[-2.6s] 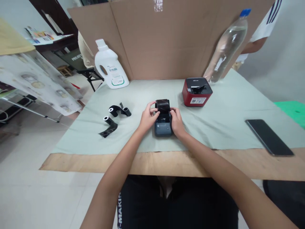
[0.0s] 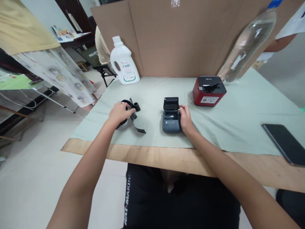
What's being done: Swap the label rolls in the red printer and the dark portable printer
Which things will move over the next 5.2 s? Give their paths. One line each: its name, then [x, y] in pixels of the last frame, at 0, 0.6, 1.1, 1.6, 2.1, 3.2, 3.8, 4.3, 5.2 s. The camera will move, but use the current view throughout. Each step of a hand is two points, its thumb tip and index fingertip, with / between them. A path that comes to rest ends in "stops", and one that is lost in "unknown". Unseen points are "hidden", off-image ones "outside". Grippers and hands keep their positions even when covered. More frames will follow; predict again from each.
dark portable printer: [172, 122] [171, 122] [171, 122] [169, 125] [172, 124] [172, 124] [172, 124] [171, 125] [229, 126]
black label roll: [122, 123] [121, 115] [112, 100] [175, 115] [174, 115] [173, 113] [174, 115] [173, 113] [236, 116]
left hand: [133, 110]/[129, 109] [118, 112]/[121, 110] [114, 90]/[116, 84] [176, 113]/[180, 111] [171, 114]/[175, 112] [166, 116]/[167, 111] [168, 118]/[166, 114] [166, 120]/[167, 115] [167, 113]/[166, 116]
right hand: [181, 107]/[178, 107] [180, 107]/[178, 107] [180, 107]/[178, 108] [181, 107]/[179, 107] [181, 107]/[177, 107] [176, 113]/[176, 108] [172, 118]/[171, 105] [175, 127]/[175, 118] [221, 132]/[240, 125]

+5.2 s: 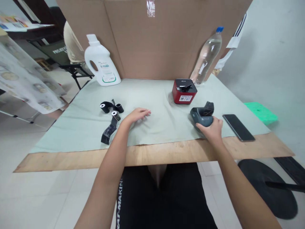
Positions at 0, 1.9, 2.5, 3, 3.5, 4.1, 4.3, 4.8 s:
dark portable printer: [202, 118] [215, 118] stops
red printer with black lid: [184, 92] [184, 92] [161, 103] [157, 111] [158, 112] [158, 114] stops
black label roll: [206, 110] [219, 108] stops
black label roll: [185, 88] [185, 88] [159, 101] [154, 110] [155, 112] [155, 112] [155, 112] [155, 109]
left hand: [151, 111]/[150, 115] [178, 85]/[180, 83] [151, 100]/[152, 87] [146, 109]/[146, 98] [147, 112]/[145, 101] [147, 113]/[144, 101] [146, 112]/[144, 101] [147, 105]/[153, 104]
right hand: [197, 124]/[209, 117] [185, 94]/[189, 86] [158, 114]/[169, 94] [154, 122]/[164, 105] [168, 99]/[160, 97] [169, 102]/[162, 98] [169, 102]/[163, 99] [168, 102]/[164, 101]

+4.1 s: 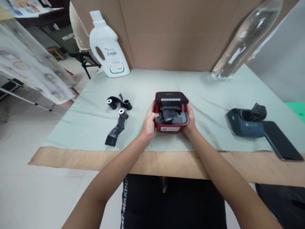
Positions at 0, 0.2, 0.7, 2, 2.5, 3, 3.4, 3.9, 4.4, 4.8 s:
black label roll: [169, 115] [169, 115] [170, 111] [148, 116] [143, 120] [135, 114] [93, 116] [101, 120] stops
left hand: [158, 115]/[155, 98] [158, 113]/[156, 99] [160, 108]/[167, 105] [154, 107]/[157, 104] [139, 120]/[140, 113] [139, 117]/[134, 107] [96, 113]/[94, 114] [100, 114]/[99, 122] [105, 105]/[102, 105] [114, 103]/[112, 101]
right hand: [188, 103]/[177, 96] [187, 103]/[179, 97] [186, 103]/[180, 99] [184, 103]/[180, 101] stops

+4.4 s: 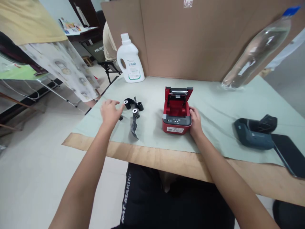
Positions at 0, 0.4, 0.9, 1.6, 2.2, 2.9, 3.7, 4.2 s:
black label roll: [127, 104] [128, 102] [138, 111] [175, 109] [178, 111] [177, 117] [176, 116] [178, 111]
left hand: [123, 105]/[120, 105] [129, 104]/[128, 102] [141, 106]/[140, 87] [179, 111]/[184, 97] [176, 109]/[184, 99] [177, 115]/[180, 117] [175, 116]/[178, 117] [166, 107]/[170, 99]
right hand: [190, 109]/[186, 107] [190, 109]/[186, 107] [190, 109]/[187, 107] [190, 109]/[186, 107] [190, 109]/[187, 107] [191, 107]/[189, 101] [195, 98]/[189, 93] [188, 113]/[189, 100]

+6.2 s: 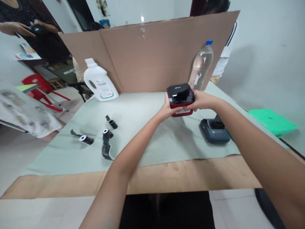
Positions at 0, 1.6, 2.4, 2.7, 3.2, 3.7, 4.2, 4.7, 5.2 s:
dark portable printer: [215, 133] [215, 135] [148, 139] stops
black label roll: [217, 123] [219, 126] [148, 129] [149, 129] stops
left hand: [186, 109]/[175, 88] [215, 145]/[209, 124] [150, 151]/[143, 131] [151, 151]/[145, 132] stops
right hand: [183, 111]/[182, 104] [231, 124]/[218, 120] [154, 129]/[156, 122] [154, 130]/[157, 122] [156, 128]/[157, 122] [154, 128]/[158, 122] [155, 128]/[157, 122] [156, 129]/[157, 124] [157, 129]/[158, 125]

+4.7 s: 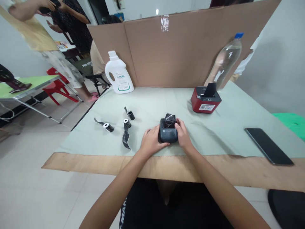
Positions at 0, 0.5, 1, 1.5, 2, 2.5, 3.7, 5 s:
right hand: [175, 122]/[174, 118] [176, 123]/[175, 120] [176, 123]/[175, 120] [177, 126]/[176, 124] [174, 127]/[175, 124] [178, 125]/[178, 124] [176, 120]/[174, 118] [172, 126]/[172, 123]

